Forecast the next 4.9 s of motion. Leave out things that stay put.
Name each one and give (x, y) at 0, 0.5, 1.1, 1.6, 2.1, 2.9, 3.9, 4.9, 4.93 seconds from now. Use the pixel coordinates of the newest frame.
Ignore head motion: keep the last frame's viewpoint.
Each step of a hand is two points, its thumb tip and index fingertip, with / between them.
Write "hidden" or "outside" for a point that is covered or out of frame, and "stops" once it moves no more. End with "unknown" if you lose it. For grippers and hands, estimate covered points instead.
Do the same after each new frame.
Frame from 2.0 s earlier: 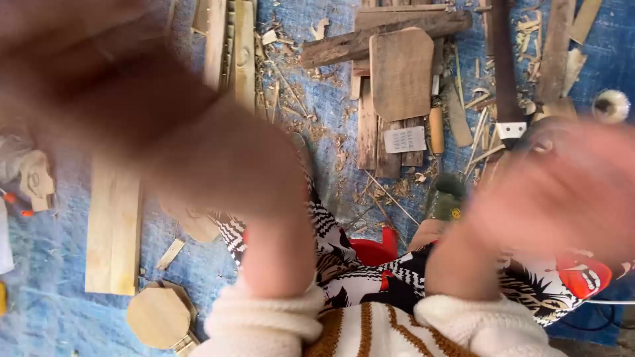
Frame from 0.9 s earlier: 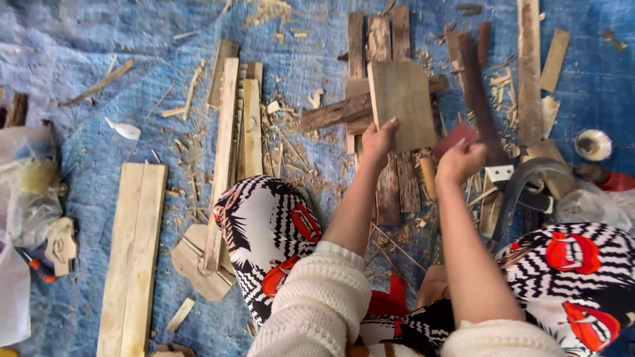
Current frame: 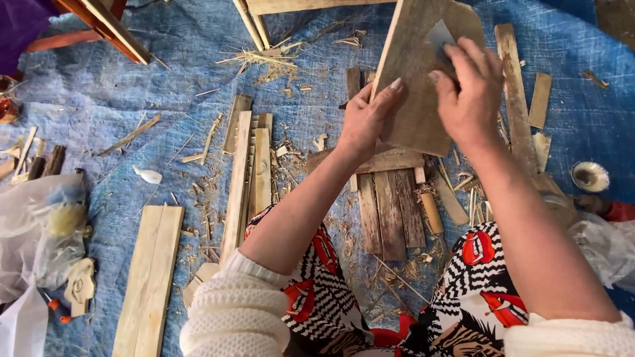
wooden board with cut corners: (425, 74) (425, 93) (424, 105) (397, 90) (416, 93) (390, 92) (365, 71) (393, 87) (390, 84)
piece of sandpaper: (442, 42) (435, 46) (452, 30) (387, 55) (433, 24) (411, 42) (356, 91) (418, 48) (414, 47)
left hand: (397, 87)/(398, 89) (412, 107)/(404, 103) (422, 118)/(414, 106) (408, 117)/(402, 101) (420, 137)/(417, 104) (384, 103)/(395, 96) (360, 95)/(378, 90) (384, 101)/(394, 93) (387, 104)/(396, 93)
right hand: (438, 74)/(446, 46) (451, 64)/(441, 55) (462, 51)/(457, 40) (427, 62)/(413, 48) (457, 51)/(449, 28) (439, 58)/(429, 39) (384, 93)/(378, 88) (436, 60)/(425, 50) (440, 59)/(428, 51)

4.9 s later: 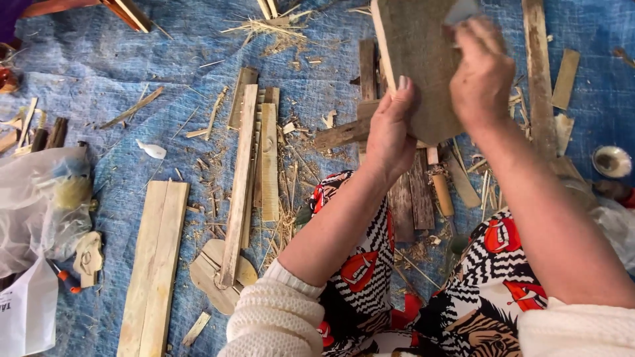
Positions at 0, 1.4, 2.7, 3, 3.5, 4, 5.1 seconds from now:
wooden board with cut corners: (424, 61) (441, 69) (367, 48) (372, 40) (370, 48) (402, 59) (427, 81)
piece of sandpaper: (462, 12) (408, 37) (406, 41) (392, 92) (410, 49) (466, 22) (431, 29)
left hand: (408, 87)/(417, 75) (428, 109)/(430, 87) (348, 67)/(367, 58) (343, 66)/(371, 66) (349, 68)/(371, 61) (379, 74)/(394, 66) (437, 110)/(435, 101)
right hand: (468, 36)/(455, 26) (436, 44)/(417, 41) (423, 66)/(411, 57) (399, 103)/(386, 97) (426, 66)/(416, 62) (466, 40)/(455, 33) (460, 46)/(443, 36)

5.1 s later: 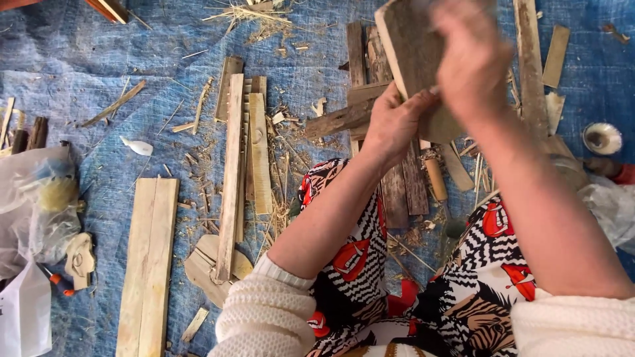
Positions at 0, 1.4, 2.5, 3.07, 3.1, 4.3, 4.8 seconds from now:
wooden board with cut corners: (422, 64) (423, 60) (411, 81) (422, 79) (416, 80) (391, 60) (376, 53)
piece of sandpaper: (425, 8) (451, 4) (414, 18) (448, 18) (450, 18) (467, 23) (403, 73)
left hand: (432, 95)/(431, 85) (422, 98)/(422, 91) (381, 62)/(402, 74) (381, 59)/(404, 86) (376, 59)/(399, 85) (334, 55)/(355, 50) (319, 55)/(340, 50)
right hand: (455, 25)/(437, 16) (451, 53)/(443, 33) (423, 43)/(415, 33) (458, 39)/(445, 30) (446, 51)/(433, 46) (476, 46)/(462, 38) (419, 93)/(410, 91)

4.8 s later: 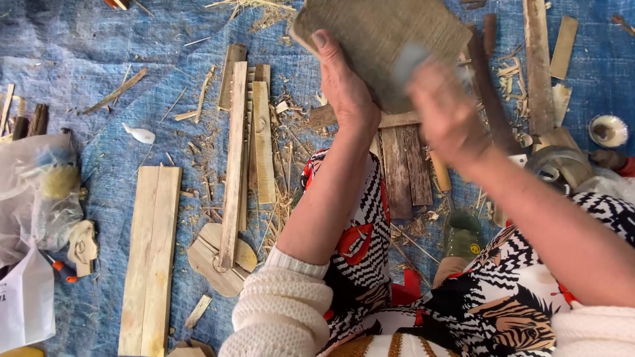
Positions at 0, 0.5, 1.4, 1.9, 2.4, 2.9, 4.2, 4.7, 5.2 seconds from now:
wooden board with cut corners: (382, 42) (381, 47) (424, 53) (424, 42) (420, 42) (426, 40) (428, 109) (433, 62) (401, 42)
piece of sandpaper: (410, 63) (467, 25) (532, 31) (495, 93) (405, 82) outside (400, 194) stops
left hand: (322, 43)/(343, 39) (320, 47)/(334, 36) (332, 42)/(351, 30) (335, 42)/(351, 35) (379, 42)/(397, 40) (406, 60)/(414, 43) (394, 74)/(395, 68) (379, 77)/(377, 67) outside
right hand: (426, 85)/(416, 82) (464, 51)/(462, 49) (543, 23)/(545, 5) (518, 60)/(496, 49) (404, 123)/(404, 93) (485, 48)/(468, 19) (493, 93)/(473, 79) (473, 103)/(464, 97) (457, 131)/(462, 124)

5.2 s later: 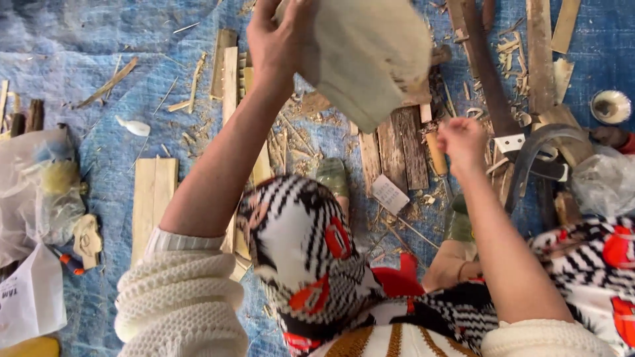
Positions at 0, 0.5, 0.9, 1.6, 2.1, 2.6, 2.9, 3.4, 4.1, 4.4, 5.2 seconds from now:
wooden board with cut corners: (362, 55) (349, 93) (348, 105) (353, 99) (368, 116) stops
curved sickle with wooden handle: (518, 178) (518, 178) (518, 178) (518, 178) (512, 140) (516, 162) (512, 155) (498, 143) (527, 129) (480, 98) (455, 96)
dark rough wood piece: (316, 102) (407, 85) (408, 77) (404, 81) stops
left hand: (300, 7)/outside (327, 58)/(324, 62) (338, 75)/(334, 78) (349, 73)/(342, 61) (375, 118)/(367, 75) (371, 108)/(354, 77) (367, 109)/(358, 81) (366, 112)/(356, 87) stops
right hand: (440, 130)/(446, 122) (406, 104)/(408, 75) (381, 80)/(391, 65) (368, 123)/(375, 113) (504, 168)/(515, 155) (521, 197)/(537, 189) (503, 195)/(523, 183) (495, 187)/(509, 175) (528, 177)/(534, 165) (482, 151)/(489, 139) (461, 149)/(464, 139)

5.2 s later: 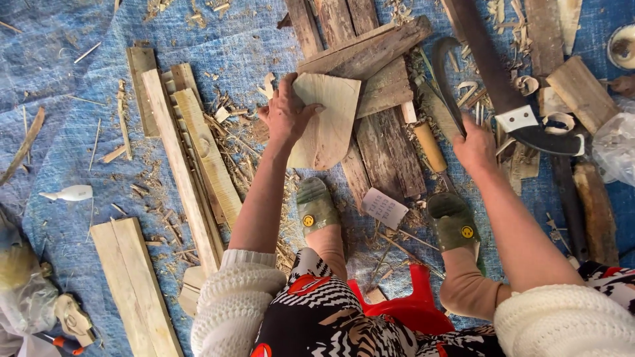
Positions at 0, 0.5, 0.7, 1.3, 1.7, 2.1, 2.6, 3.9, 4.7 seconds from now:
curved sickle with wooden handle: (451, 102) (452, 72) (452, 72) (452, 72) (452, 72) (463, 104) (488, 87) (561, 62) (542, 41)
hand saw with black handle: (494, 71) (494, 71) (494, 71) (494, 71) (494, 71) (494, 71) (494, 71) (494, 71) (462, 50)
left hand: (321, 107)/(296, 74) (324, 106)/(301, 71) (322, 107)/(298, 73) (323, 100)/(293, 68) (317, 93)/(290, 67) (314, 95)/(286, 68) (316, 95)/(289, 68) (317, 95)/(289, 69) (316, 101)/(285, 73)
right hand: (459, 133)/(463, 113) (445, 82)/(451, 65) (416, 62)/(429, 51) (396, 44)/(394, 41) (474, 98)/(470, 92) (471, 178)/(492, 166) (467, 157)/(476, 146) (529, 137)/(546, 130) (459, 122)/(468, 95)

